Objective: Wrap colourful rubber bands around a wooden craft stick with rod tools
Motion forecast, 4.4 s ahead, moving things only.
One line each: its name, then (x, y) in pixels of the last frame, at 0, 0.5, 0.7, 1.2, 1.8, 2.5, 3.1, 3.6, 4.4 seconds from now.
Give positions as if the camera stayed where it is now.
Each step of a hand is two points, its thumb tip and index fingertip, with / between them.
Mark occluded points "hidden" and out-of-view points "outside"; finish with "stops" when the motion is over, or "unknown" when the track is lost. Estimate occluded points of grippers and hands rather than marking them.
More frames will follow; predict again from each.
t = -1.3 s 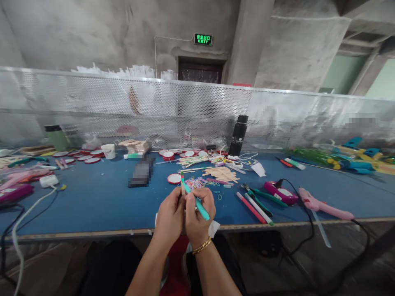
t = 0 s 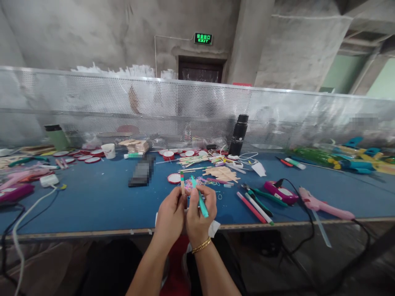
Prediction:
right hand: (196, 190)/(194, 189) (188, 187)/(191, 185) (188, 187)/(191, 185) (187, 188)/(190, 185) (189, 188)/(191, 186) (188, 189)/(190, 186) (196, 197)/(196, 186) (192, 195)/(191, 199) (193, 195)/(192, 197)

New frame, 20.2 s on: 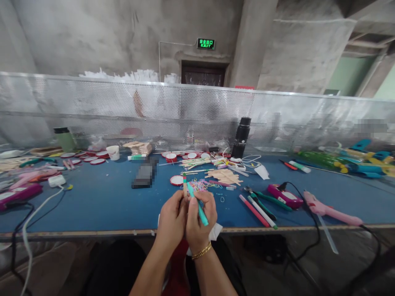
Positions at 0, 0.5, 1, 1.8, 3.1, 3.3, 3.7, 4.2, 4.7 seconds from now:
wooden craft stick with red and green stripes: (185, 187) (185, 187) (185, 186) (184, 186) (185, 190) (186, 190) (185, 187) (180, 181) (177, 180)
teal marker pen: (197, 204) (198, 203) (196, 203) (197, 203) (202, 198) (203, 197) (204, 197) (202, 196) (201, 196)
left hand: (187, 197)/(188, 206) (188, 196)/(189, 206) (188, 197)/(189, 206) (188, 197)/(189, 205) (188, 198)/(190, 206) (189, 198)/(190, 207) (187, 196)/(189, 206) (186, 185)/(187, 195) (185, 186)/(184, 197)
right hand: (196, 199)/(193, 198) (197, 198)/(193, 196) (195, 198)/(192, 197) (195, 198)/(192, 197) (190, 193)/(193, 189) (196, 196)/(194, 189) (198, 196)/(196, 188) (196, 193)/(193, 187) (194, 190)/(192, 184)

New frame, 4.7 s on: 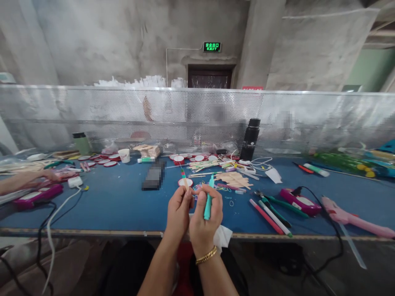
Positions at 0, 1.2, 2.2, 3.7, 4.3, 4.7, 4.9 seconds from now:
wooden craft stick with red and green stripes: (185, 182) (191, 186) (188, 188) stops
teal marker pen: (209, 198) (209, 196) (202, 204) stops
left hand: (193, 188)/(192, 198) (193, 193)/(197, 199) (193, 199)/(193, 206) stops
right hand: (202, 192)/(200, 186) (208, 190)/(205, 186) (199, 198)/(199, 198) stops

